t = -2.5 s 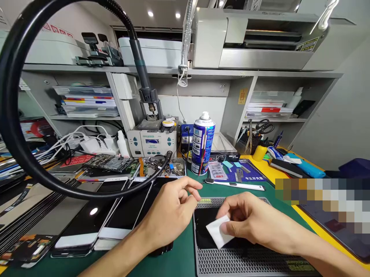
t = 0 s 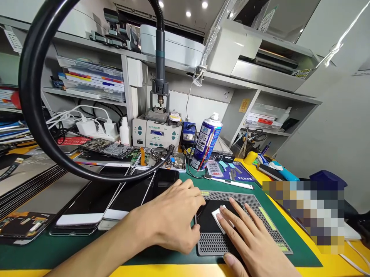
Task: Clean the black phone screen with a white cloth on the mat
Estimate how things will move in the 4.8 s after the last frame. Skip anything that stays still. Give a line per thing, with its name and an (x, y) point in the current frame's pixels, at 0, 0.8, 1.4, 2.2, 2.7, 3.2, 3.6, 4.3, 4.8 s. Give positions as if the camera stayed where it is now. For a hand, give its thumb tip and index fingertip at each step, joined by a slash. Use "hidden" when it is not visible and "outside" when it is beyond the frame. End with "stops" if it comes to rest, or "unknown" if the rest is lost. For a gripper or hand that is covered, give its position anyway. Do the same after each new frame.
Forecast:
white cleaning cloth: (220, 219) (234, 213) (222, 220) (229, 222) (198, 217) (200, 213) (197, 213) (198, 202) (221, 202)
left hand: (200, 228)/(207, 208) (197, 229)/(206, 205) (189, 218)/(203, 207) (187, 216)/(205, 203) (186, 211)/(203, 205) (183, 211)/(205, 201) (182, 199)/(199, 190) (184, 196)/(199, 192) (185, 199)/(198, 200)
right hand: (224, 250)/(217, 216) (232, 243)/(230, 211) (216, 254)/(218, 217) (224, 252)/(224, 219) (187, 255)/(194, 217) (195, 244)/(198, 213) (191, 241)/(192, 211) (192, 224)/(195, 201) (213, 224)/(215, 202)

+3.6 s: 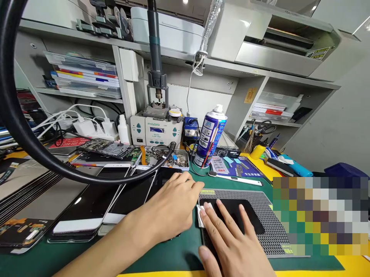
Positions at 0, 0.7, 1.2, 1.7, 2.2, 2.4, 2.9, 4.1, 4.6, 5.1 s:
white cleaning cloth: (202, 214) (203, 202) (228, 201) (231, 204) (203, 207) (236, 204) (225, 213) (243, 204) (246, 204) (208, 207)
left hand: (186, 200)/(204, 189) (187, 196)/(204, 191) (188, 200)/(202, 200) (192, 201)/(205, 202) (191, 202)/(207, 201) (192, 201)/(207, 200) (209, 227)/(215, 207) (211, 231)/(215, 199) (211, 232)/(214, 198) (197, 227)/(218, 203)
right hand: (197, 245)/(197, 212) (197, 226)/(200, 201) (220, 224)/(220, 200) (226, 226)/(224, 202) (194, 232)/(201, 203) (232, 227)/(230, 202) (217, 239)/(221, 211) (237, 222)/(235, 201) (241, 225)/(238, 203) (197, 228)/(205, 202)

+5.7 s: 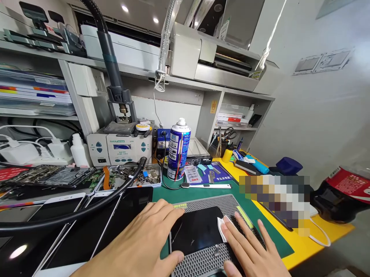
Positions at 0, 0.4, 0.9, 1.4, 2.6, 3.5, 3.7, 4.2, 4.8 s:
white cleaning cloth: (223, 229) (215, 213) (224, 234) (184, 242) (206, 235) (199, 238) (219, 230) (171, 242) (219, 227)
left hand: (178, 252)/(186, 212) (178, 254)/(186, 212) (179, 253)/(185, 213) (176, 251)/(184, 212) (179, 252)/(187, 213) (177, 254)/(187, 214) (169, 243)/(187, 213) (154, 237)/(182, 212) (156, 233)/(183, 216)
right hand: (223, 258)/(217, 226) (213, 243)/(211, 212) (222, 267)/(218, 232) (184, 271)/(185, 239) (201, 276)/(203, 238) (198, 276)/(197, 237) (221, 263)/(216, 229) outside/(167, 242) (224, 260)/(217, 226)

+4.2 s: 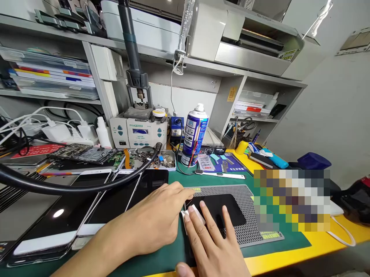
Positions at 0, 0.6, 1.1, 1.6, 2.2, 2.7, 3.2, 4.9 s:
white cleaning cloth: (187, 218) (233, 211) (192, 213) (229, 201) (191, 217) (234, 220) (239, 221) hidden
left hand: (173, 211)/(197, 194) (174, 209)/(198, 198) (174, 210)/(197, 195) (174, 210)/(196, 199) (171, 211)/(194, 198) (173, 209)/(196, 198) (192, 228)/(196, 195) unknown
right hand: (174, 260)/(183, 218) (237, 240)/(231, 211) (178, 256)/(189, 214) (228, 223)/(227, 199) (176, 258)/(184, 216) (232, 245)/(232, 218) (236, 240)/(234, 217) unknown

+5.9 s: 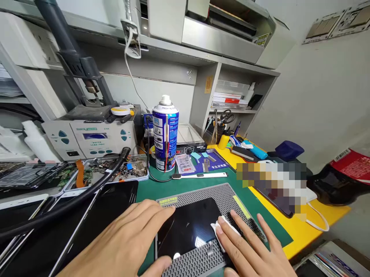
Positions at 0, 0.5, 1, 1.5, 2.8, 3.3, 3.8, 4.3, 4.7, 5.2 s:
white cleaning cloth: (219, 230) (184, 217) (182, 222) (179, 224) (162, 251) (187, 237) (195, 234) (195, 208) (177, 216) (169, 245)
right hand: (225, 260)/(214, 232) (172, 251)/(180, 215) (170, 268)/(177, 226) (176, 263)/(176, 222) outside/(152, 247) outside/(182, 238) outside/(187, 237) (193, 233)/(191, 205) (163, 253)/(174, 214) outside/(162, 243)

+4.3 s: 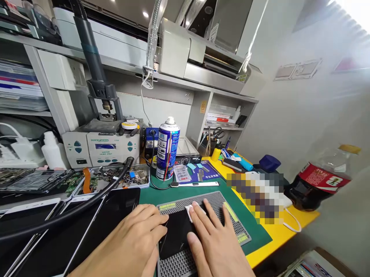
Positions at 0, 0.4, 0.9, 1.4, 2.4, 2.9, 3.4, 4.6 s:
white cleaning cloth: (191, 212) (176, 218) (169, 243) (162, 240) (167, 228) (208, 218) (209, 231) hidden
left hand: (156, 237)/(173, 234) (152, 241)/(167, 242) (145, 218)/(157, 227) (145, 215)/(158, 222) (145, 216)/(159, 226) (145, 215)/(158, 226) (149, 223)/(161, 235) (150, 227)/(160, 236)
right hand: (189, 233)/(188, 210) (164, 249)/(173, 217) outside/(162, 242) outside/(156, 239) (146, 267)/(159, 226) (204, 245)/(203, 217) (203, 258)/(202, 233) (210, 159)/(212, 156)

